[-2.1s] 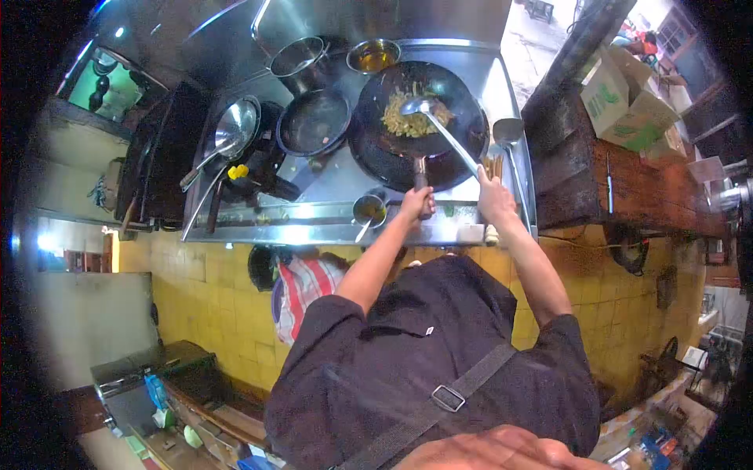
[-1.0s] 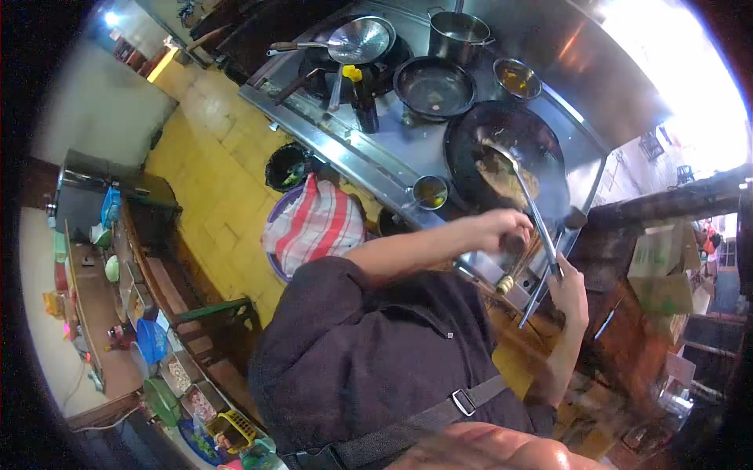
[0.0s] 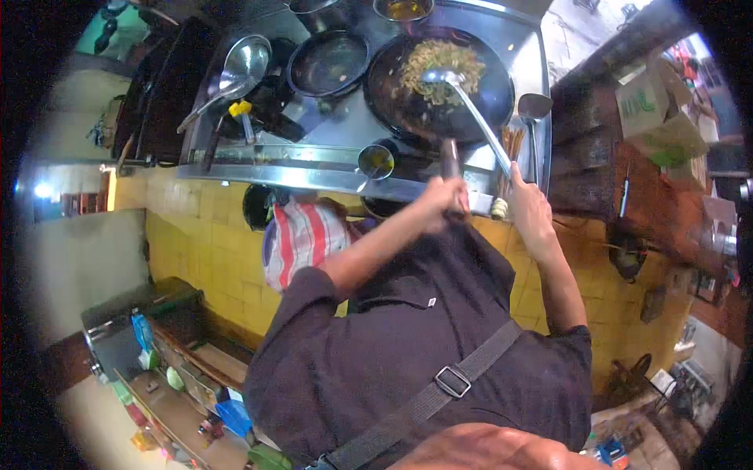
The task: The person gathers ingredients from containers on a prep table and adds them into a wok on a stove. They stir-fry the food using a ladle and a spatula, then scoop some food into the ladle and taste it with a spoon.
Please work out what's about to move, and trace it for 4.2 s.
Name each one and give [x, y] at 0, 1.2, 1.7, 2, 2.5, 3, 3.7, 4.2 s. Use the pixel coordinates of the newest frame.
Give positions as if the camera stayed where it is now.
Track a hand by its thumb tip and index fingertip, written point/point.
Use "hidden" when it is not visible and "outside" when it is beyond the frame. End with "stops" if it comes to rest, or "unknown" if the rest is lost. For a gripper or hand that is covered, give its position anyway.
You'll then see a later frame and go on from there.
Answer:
black wok with wooden handle: [441, 85] [434, 64] [422, 66] stops
long-handled steel ladle: [480, 122] [487, 112] [465, 112] [477, 72] [486, 70] [492, 78] [475, 99] [453, 101]
left hand: [462, 178]/[460, 183] [445, 151]/[441, 153] [443, 149]/[441, 152] [444, 150]/[440, 152] [444, 150]/[440, 152] [445, 151]/[440, 152] [446, 151]/[443, 154] [451, 148]/[449, 153]
right hand: [522, 192]/[519, 168] [490, 161]/[496, 150] [482, 152]/[479, 150] [486, 133]/[495, 114] [497, 128]/[503, 114] [507, 133]/[513, 114] [497, 151]/[501, 143] [493, 166]/[499, 148]

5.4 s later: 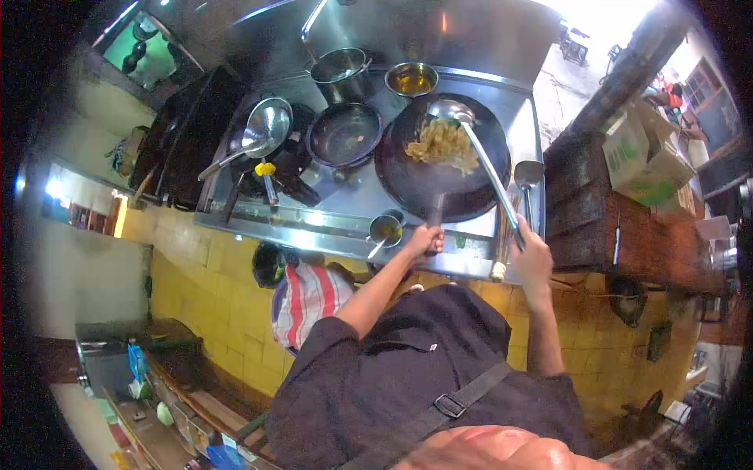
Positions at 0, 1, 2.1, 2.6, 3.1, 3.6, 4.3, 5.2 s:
black wok with wooden handle: [445, 146] [434, 142] [451, 163] [450, 139] [447, 140] [438, 163] [434, 164] [430, 141]
long-handled steel ladle: [489, 168] [465, 178] [501, 179] [498, 167] [479, 176] [486, 190] [478, 181] [459, 180]
left hand: [443, 228]/[441, 231] [448, 219]/[448, 221] [459, 247]/[458, 253] [449, 219]/[446, 222] [448, 220]/[445, 223] [482, 217]/[474, 221] [459, 239]/[459, 249] [444, 218]/[441, 220]
right hand: [516, 242]/[522, 215] [493, 230]/[493, 217] [545, 241]/[546, 216] [526, 215]/[528, 203] [524, 221]/[525, 212] [537, 229]/[534, 216] [521, 241]/[521, 220] [470, 226]/[470, 224]

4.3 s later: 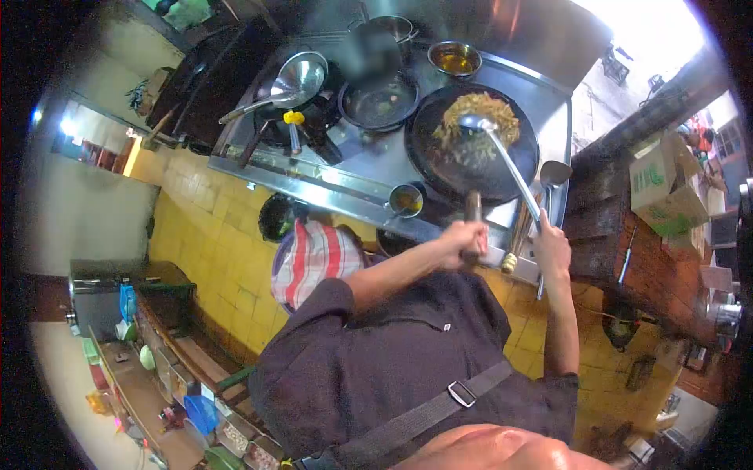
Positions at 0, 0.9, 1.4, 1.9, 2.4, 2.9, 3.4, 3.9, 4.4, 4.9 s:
black wok with wooden handle: [474, 141] [478, 122] [476, 122] [474, 141] [476, 151] [479, 144] [478, 137] [479, 125] stops
long-handled steel ladle: [512, 168] [492, 163] [479, 159] [496, 189] [494, 192] [497, 203] [506, 193] [511, 159] [515, 170] [498, 189]
left hand: [483, 221]/[481, 231] [469, 198]/[464, 200] [473, 195]/[470, 200] [469, 224]/[465, 229] [475, 239]/[475, 246] [474, 210]/[470, 217] [465, 189]/[465, 196] [471, 200]/[468, 203] [437, 221]/[437, 240] [423, 257]/[420, 266]
right hand: [542, 236]/[546, 216] [494, 211]/[495, 209] [502, 221]/[506, 201] [523, 256]/[525, 233] [512, 259]/[511, 243] [516, 263]/[518, 239] [529, 247]/[529, 232] [516, 229]/[525, 210] [506, 222]/[515, 212] [500, 227]/[496, 231]

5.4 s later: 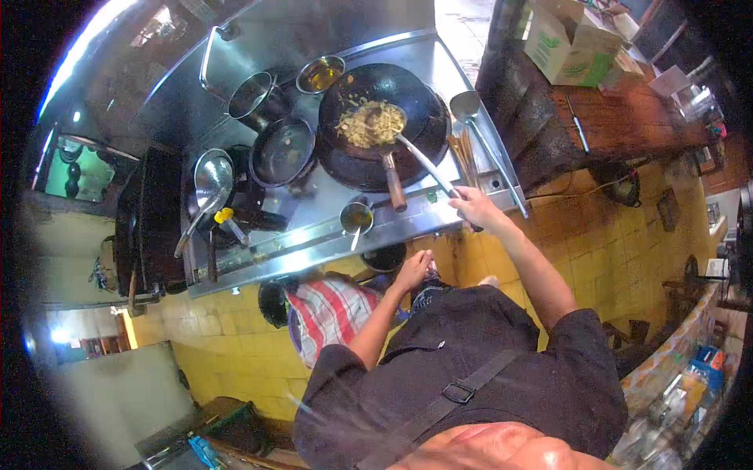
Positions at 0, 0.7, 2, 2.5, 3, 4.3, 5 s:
long-handled steel ladle: [426, 163] [455, 174] [616, 234] [664, 347] [632, 424] [584, 468] outside
small metal spoon: hidden hidden hidden [561, 463] [563, 465] outside outside
left hand: [430, 252]/[432, 260] [475, 269]/[476, 276] [595, 287]/[589, 282] [643, 355]/[640, 354] [636, 408]/[637, 401] [618, 441]/[621, 434] [616, 446]/[616, 441]
right hand: [453, 203]/[456, 205] [482, 211]/[484, 211] [597, 299]/[602, 279] [574, 430]/[568, 439] [553, 457]/[547, 458] outside outside

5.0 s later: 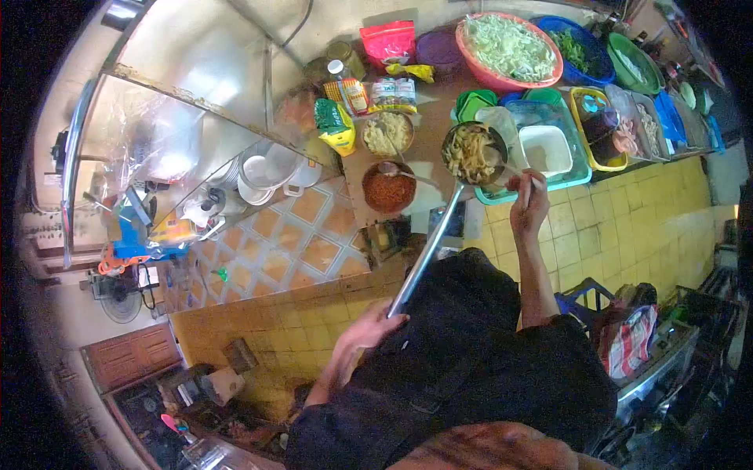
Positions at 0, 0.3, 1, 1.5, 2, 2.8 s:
long-handled steel ladle: [438, 231] [435, 229] [436, 236] [436, 236] [433, 236] [407, 259]
small metal spoon: [509, 168] [514, 167] [517, 171] [508, 172] [517, 163] [498, 187]
left hand: [406, 317]/[402, 314] [406, 316]/[403, 310] [402, 321]/[403, 311] [405, 320]/[403, 310] [401, 320]/[401, 310] [370, 341]/[369, 337]
right hand: [526, 177]/[524, 173] [539, 178]/[534, 173] [540, 180]/[535, 176] [532, 177]/[526, 174] [548, 170]/[541, 165] [594, 168]/[573, 163]

